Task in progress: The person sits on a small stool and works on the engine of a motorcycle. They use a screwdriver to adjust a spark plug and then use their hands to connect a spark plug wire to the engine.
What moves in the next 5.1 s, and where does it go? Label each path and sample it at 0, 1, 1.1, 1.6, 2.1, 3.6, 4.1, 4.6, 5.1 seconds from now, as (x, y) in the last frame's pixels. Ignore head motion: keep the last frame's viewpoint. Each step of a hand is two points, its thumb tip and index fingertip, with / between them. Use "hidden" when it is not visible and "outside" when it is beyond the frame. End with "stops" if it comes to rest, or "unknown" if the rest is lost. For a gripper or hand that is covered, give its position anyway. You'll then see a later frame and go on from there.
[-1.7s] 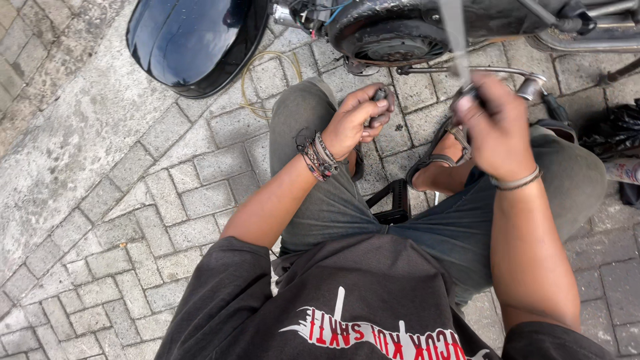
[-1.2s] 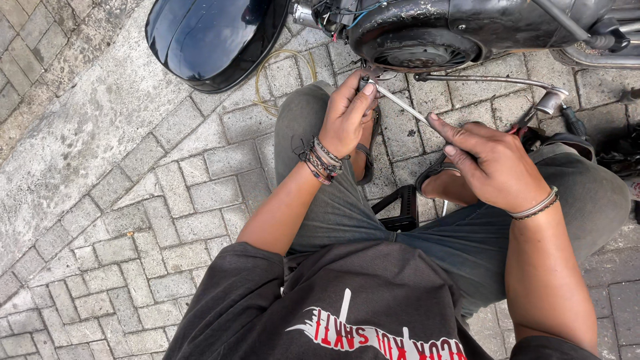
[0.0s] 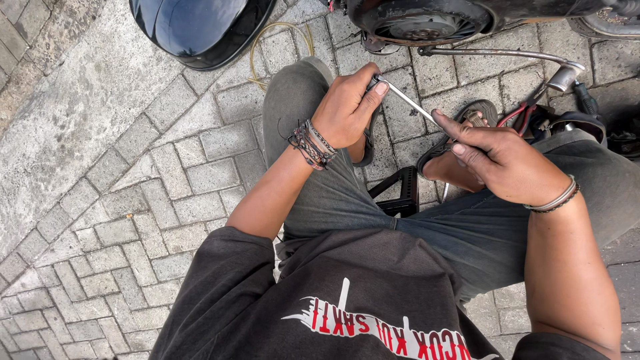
spark plug: (374, 82) (368, 67) (368, 67) (371, 68) (377, 84) (371, 68) (376, 87) (378, 92) (378, 78)
left hand: (387, 89)/(376, 98) (380, 79)/(383, 85) (380, 79)/(382, 85) (385, 78)/(395, 77) (393, 92)/(380, 101) (383, 76)/(394, 72) (391, 94)/(385, 100) (394, 100)/(380, 107) (396, 89)/(386, 94)
right hand: (457, 157)/(438, 122) (454, 141)/(440, 101) (452, 142)/(436, 103) (455, 145)/(434, 110) (458, 157)/(442, 122) (452, 152)/(427, 117) (463, 159)/(437, 129) (461, 161)/(440, 132) (463, 151)/(440, 117)

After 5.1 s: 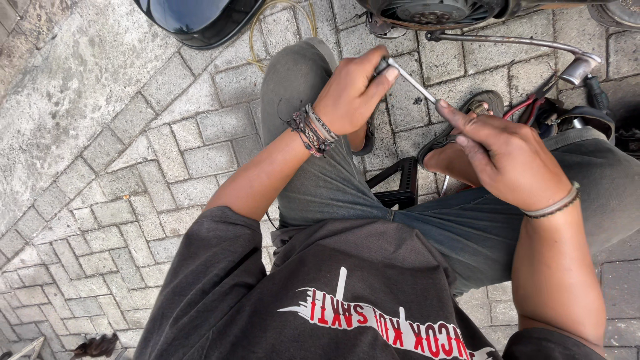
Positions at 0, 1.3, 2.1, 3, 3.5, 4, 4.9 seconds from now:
spark plug: (382, 66) (393, 63) (427, 91) (466, 84) (407, 77) (416, 46) (414, 43)
long screwdriver: (440, 106) (490, 84) (463, 91) (486, 93) (411, 59) (463, 26) (463, 26)
dark rectangular metal tray: (586, 120) (586, 120) (586, 120) (586, 120) (489, 66) (522, 45) (589, 61)
left hand: (400, 79)/(390, 84) (389, 75)/(416, 75) (421, 103)/(440, 76) (476, 100)/(483, 87) (431, 84)/(419, 85) (436, 57)/(426, 58) (432, 44)/(426, 52)
right hand: (467, 147)/(445, 111) (466, 113)/(465, 90) (444, 105)/(449, 112) (479, 102)/(501, 81) (441, 124)/(468, 94) (468, 98)/(493, 75) (450, 82)/(449, 76)

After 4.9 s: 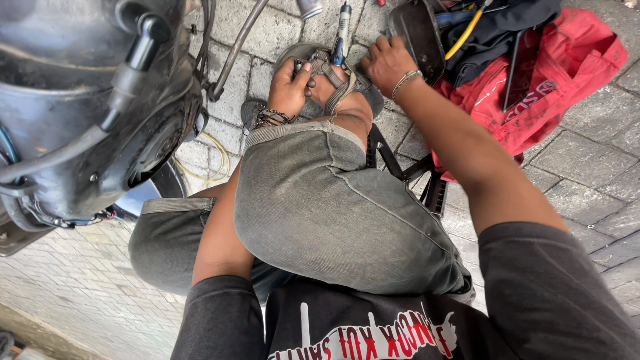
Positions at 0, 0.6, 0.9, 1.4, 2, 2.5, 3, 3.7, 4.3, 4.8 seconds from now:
spark plug: (298, 68) (274, 59) (276, 65) (259, 76) (131, 122) (145, 111) (198, 96) (202, 91) (188, 91) (146, 95)
small dark piece of sandpaper: hidden (368, 59) (376, 62) (365, 44) (120, 121) (137, 107) (173, 93) (214, 78) (267, 86) (209, 73)
left hand: (315, 61)/(316, 70) (289, 54)/(290, 62) (291, 64)/(291, 72) (281, 87)/(289, 80) (144, 125)/(146, 117) (156, 121)/(152, 110) (201, 113)/(195, 98) (192, 93)/(190, 87) (189, 98)/(178, 85) (142, 111)/(151, 72)
right hand: (369, 76)/(369, 68) (379, 80)/(382, 79) (389, 87)/(382, 82) (355, 56)/(360, 57) (113, 123)/(125, 121) (130, 100)/(142, 98) (188, 99)/(191, 92) (222, 84)/(225, 80) (255, 93)/(264, 88) (207, 81)/(215, 81)

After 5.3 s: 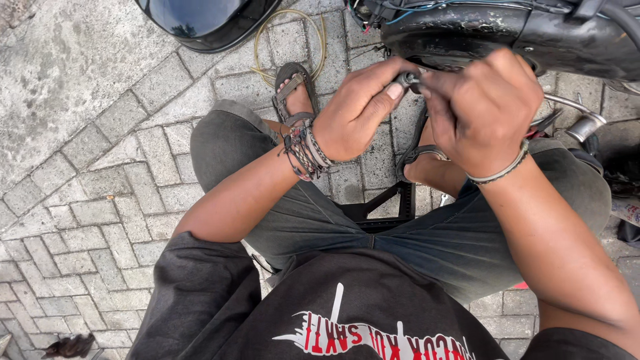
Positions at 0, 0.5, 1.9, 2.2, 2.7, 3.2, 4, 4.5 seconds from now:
spark plug: (405, 80) (422, 82) (418, 92) (413, 96) (414, 79) (417, 92) (398, 70) (407, 85)
small dark piece of sandpaper: (422, 88) (446, 82) (433, 86) (434, 83) (435, 79) (435, 89) (448, 87) (432, 91)
left hand: (405, 90)/(422, 81) (420, 101)/(433, 67) (411, 100)/(421, 81) (408, 111)/(412, 95) (415, 98)/(426, 70) (409, 101)/(415, 89) (409, 85)/(418, 74) (418, 100)/(425, 87)
right hand: (426, 90)/(432, 86) (441, 85)/(450, 91) (433, 94)/(437, 100) (431, 101)/(437, 104) (437, 88)/(443, 94) (438, 98)/(444, 95) (453, 95)/(454, 96) (441, 95)/(442, 99)

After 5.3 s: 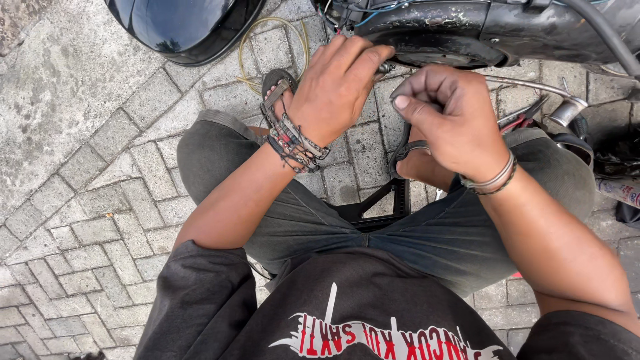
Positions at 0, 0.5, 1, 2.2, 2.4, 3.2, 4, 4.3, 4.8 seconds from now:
spark plug: (384, 68) (391, 75) (386, 76) (392, 78) (399, 85) (393, 84) (382, 62) (382, 62) (395, 75)
small dark piece of sandpaper: (404, 77) (407, 70) (404, 78) (411, 76) (415, 80) (410, 80) (419, 72) (423, 69) (417, 78)
left hand: (377, 78)/(391, 56) (385, 90)/(395, 69) (383, 91)/(392, 75) (392, 92)/(402, 72) (392, 98)/(406, 77) (393, 98)/(387, 89) (374, 77)/(381, 65) (386, 77)/(399, 61) (394, 85)/(405, 78)
right hand: (403, 101)/(406, 107) (419, 90)/(419, 85) (411, 86)/(418, 85) (414, 86)/(422, 87) (419, 96)/(422, 93) (411, 90)/(417, 97) (397, 105)/(402, 103) (427, 80)/(426, 77) (419, 85)/(423, 82)

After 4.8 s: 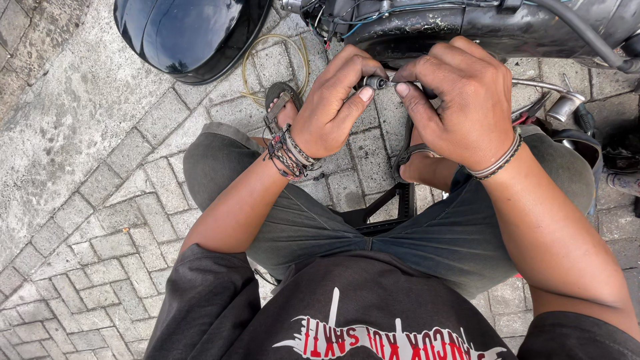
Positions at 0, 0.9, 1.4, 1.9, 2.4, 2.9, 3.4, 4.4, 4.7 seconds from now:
spark plug: (374, 82) (375, 85) (360, 73) (361, 98) (371, 100) (368, 103) (359, 101) (359, 91) (365, 86)
small dark piece of sandpaper: (398, 83) (393, 85) (439, 38) (395, 97) (390, 99) (385, 100) (380, 101) (382, 88) (396, 90)
left hand: (373, 91)/(385, 84) (374, 96)/(379, 84) (359, 87)/(375, 85) (357, 103)/(376, 105) (371, 103)/(382, 96) (369, 109)/(368, 88) (362, 106)/(362, 87) (354, 95)/(349, 80) (349, 87)/(346, 72)
right hand: (400, 89)/(404, 87) (391, 93)/(402, 91) (427, 56)/(440, 62) (399, 104)/(404, 103) (406, 102)/(404, 99) (391, 107)/(401, 109) (387, 107)/(394, 106) (388, 95)/(399, 105) (410, 95)/(422, 102)

